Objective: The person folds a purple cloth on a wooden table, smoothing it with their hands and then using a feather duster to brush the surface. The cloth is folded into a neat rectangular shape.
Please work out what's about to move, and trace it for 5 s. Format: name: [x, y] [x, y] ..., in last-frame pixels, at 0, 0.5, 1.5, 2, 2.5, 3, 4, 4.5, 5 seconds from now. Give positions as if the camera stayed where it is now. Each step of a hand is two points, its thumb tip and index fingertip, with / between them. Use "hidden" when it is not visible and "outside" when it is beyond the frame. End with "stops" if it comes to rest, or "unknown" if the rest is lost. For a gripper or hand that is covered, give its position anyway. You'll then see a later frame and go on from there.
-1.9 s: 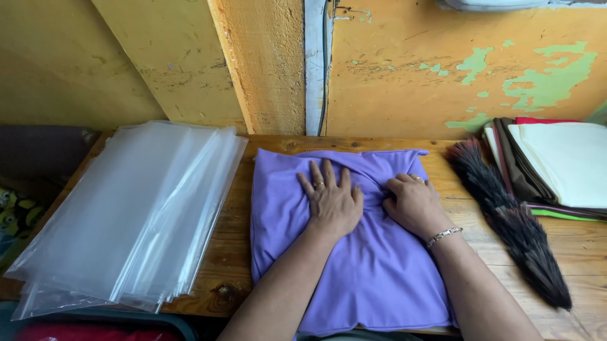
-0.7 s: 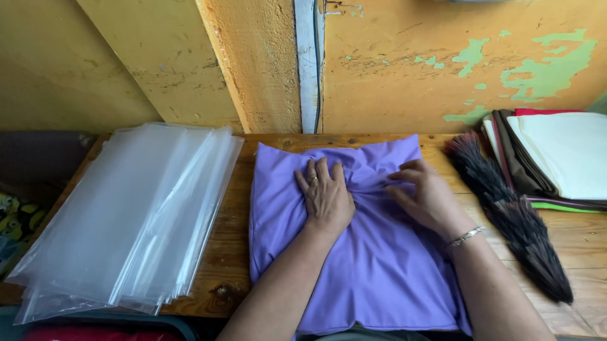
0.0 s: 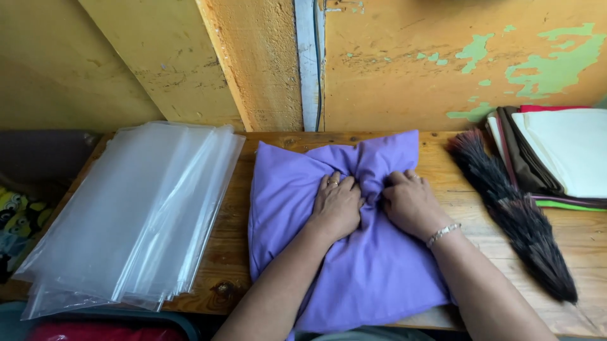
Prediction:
purple cloth-covered cushion: [349, 232] [347, 229] [353, 231] [407, 279] [383, 272] [381, 261] [403, 264] [408, 252] [412, 255]
left hand: [364, 200]/[358, 189] [365, 196]/[356, 178] [355, 190]/[347, 183] [373, 210]/[366, 199] [398, 227]/[392, 218] [387, 211]/[384, 195] [349, 191]/[333, 180] [373, 210]/[349, 190] [333, 187]/[342, 183]
right hand: [384, 203]/[384, 201] [374, 200]/[371, 191] [393, 268]/[393, 262] [470, 210]/[467, 194] [404, 237]/[402, 213] [404, 233]/[402, 202] [420, 174]/[424, 155] [414, 181]/[424, 161] [363, 202]/[364, 188]

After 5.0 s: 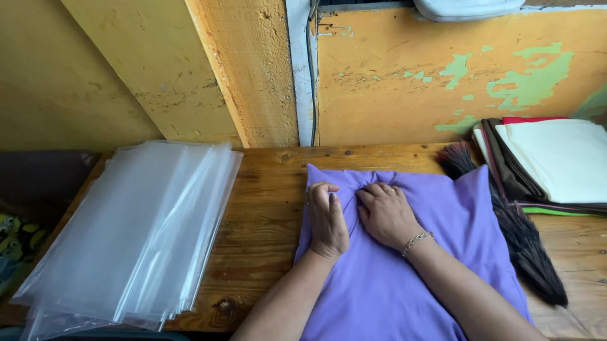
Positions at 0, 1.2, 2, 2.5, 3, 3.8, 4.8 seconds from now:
purple cloth-covered cushion: [408, 260] [406, 268] [411, 271] [406, 269] [410, 276] [387, 265] [401, 240]
left hand: [330, 197]/[338, 192] [375, 211]/[365, 193] [369, 228]/[367, 202] [369, 230]/[367, 204] [357, 220]/[355, 211] [377, 241]/[360, 201] [342, 235]/[330, 239]
right hand: [359, 211]/[360, 197] [373, 222]/[376, 220] [380, 230]/[381, 227] [397, 213]/[397, 205] [462, 217]/[467, 220] [411, 250]/[416, 220] [424, 164]/[439, 135]

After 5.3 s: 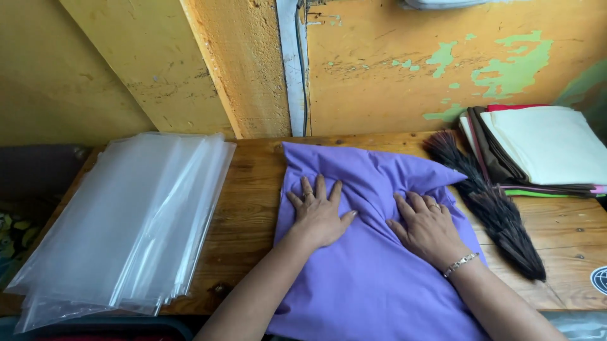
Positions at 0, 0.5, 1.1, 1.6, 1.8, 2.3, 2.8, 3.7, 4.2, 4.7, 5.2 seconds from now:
purple cloth-covered cushion: [375, 242] [379, 257] [376, 250] [372, 252] [372, 254] [374, 251] [377, 248] [373, 249] [376, 247] [374, 247] [373, 251]
left hand: [352, 214]/[337, 185] [375, 207]/[370, 183] [375, 212]/[370, 189] [361, 211]/[353, 199] [388, 200]/[379, 184] [402, 193]/[398, 171] [390, 189]/[386, 175] [394, 190]/[395, 172] [381, 191]/[392, 181] [383, 185]/[363, 150] [405, 188]/[388, 172]
right hand: [390, 221]/[396, 196] [394, 205]/[393, 195] [397, 186]/[401, 183] [421, 190]/[441, 168] [424, 192]/[428, 176] [420, 188]/[419, 177] [440, 169]/[440, 167] [412, 200]/[410, 195] [413, 200]/[408, 184] [441, 174]/[447, 165] [404, 194]/[402, 186]

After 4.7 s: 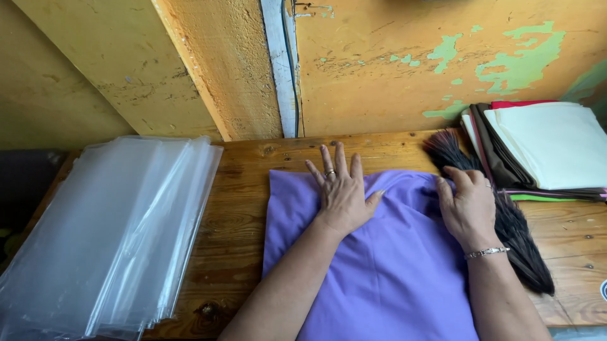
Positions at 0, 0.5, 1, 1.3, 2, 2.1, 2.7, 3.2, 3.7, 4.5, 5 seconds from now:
purple cloth-covered cushion: [370, 260] [369, 263] [369, 264] [369, 260] [371, 263] [372, 265] [372, 260] [371, 262] [370, 260] [361, 212] [366, 224]
left hand: [378, 194]/[356, 157] [402, 199]/[383, 179] [409, 203]/[382, 175] [403, 198]/[376, 172] [400, 197]/[382, 172] [403, 199]/[385, 174] [414, 213]/[398, 202] [408, 216]/[388, 215] [395, 212]/[383, 187] [363, 221]/[351, 190] [357, 232]/[353, 221]
right hand: [440, 181]/[446, 170] [400, 201]/[399, 191] [388, 215]/[381, 208] [393, 196]/[395, 182] [380, 204]/[379, 190] [382, 202]/[382, 189] [401, 212]/[406, 212] [409, 202]/[412, 192] [397, 224]/[416, 187] [373, 232]/[375, 200] [389, 240]/[387, 220]

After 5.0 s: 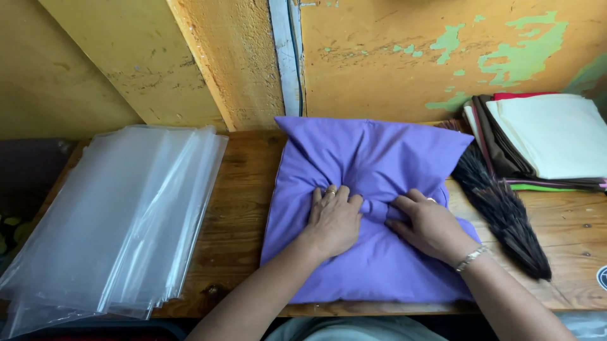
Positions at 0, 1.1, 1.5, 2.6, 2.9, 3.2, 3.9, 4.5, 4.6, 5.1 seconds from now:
purple cloth-covered cushion: [370, 210] [372, 223] [370, 224] [370, 220] [374, 221] [375, 227] stops
black feather duster: [493, 199] [493, 199] [493, 199] [493, 199] [493, 199] [488, 191] [376, 208] [356, 219] [390, 203] [360, 224]
left hand: [361, 217]/[357, 207] [356, 176]/[343, 151] [355, 166]/[338, 148] [337, 165]/[314, 143] [358, 177]/[347, 154] [358, 174]/[346, 153] [340, 157]/[320, 137] [332, 154]/[318, 137] [333, 153]/[322, 139] [327, 155]/[313, 136]
right hand: [392, 226]/[390, 207] [381, 169]/[389, 150] [399, 164]/[404, 144] [373, 181]/[373, 159] [422, 167]/[440, 160] [496, 205]/[512, 199] [406, 239]/[383, 209] [386, 251]/[372, 221] [419, 227]/[414, 209] [389, 256]/[372, 226]

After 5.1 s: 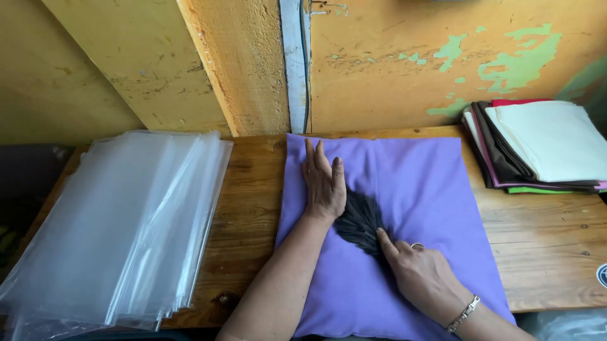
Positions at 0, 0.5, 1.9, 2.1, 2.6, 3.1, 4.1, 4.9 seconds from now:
purple cloth-covered cushion: [383, 231] [381, 232] [397, 257] [402, 254] [395, 247] [377, 223] [394, 222] [387, 220]
black feather duster: [372, 229] [476, 194] [495, 206] [378, 241] [472, 197] [461, 188] [368, 211] [466, 206]
left hand: [338, 161]/[321, 142] [415, 221]/[375, 192] [362, 240]/[373, 198] [356, 242]/[370, 211] [371, 230]/[349, 190] [341, 212]/[318, 166] [348, 188]/[324, 158] [375, 197]/[354, 171]
right hand: [399, 260]/[381, 230] [478, 212]/[485, 215] [498, 250]/[495, 226] [405, 275]/[391, 247] [480, 221]/[475, 214] [473, 210]/[472, 203] [394, 244]/[377, 215] [485, 239]/[473, 213]

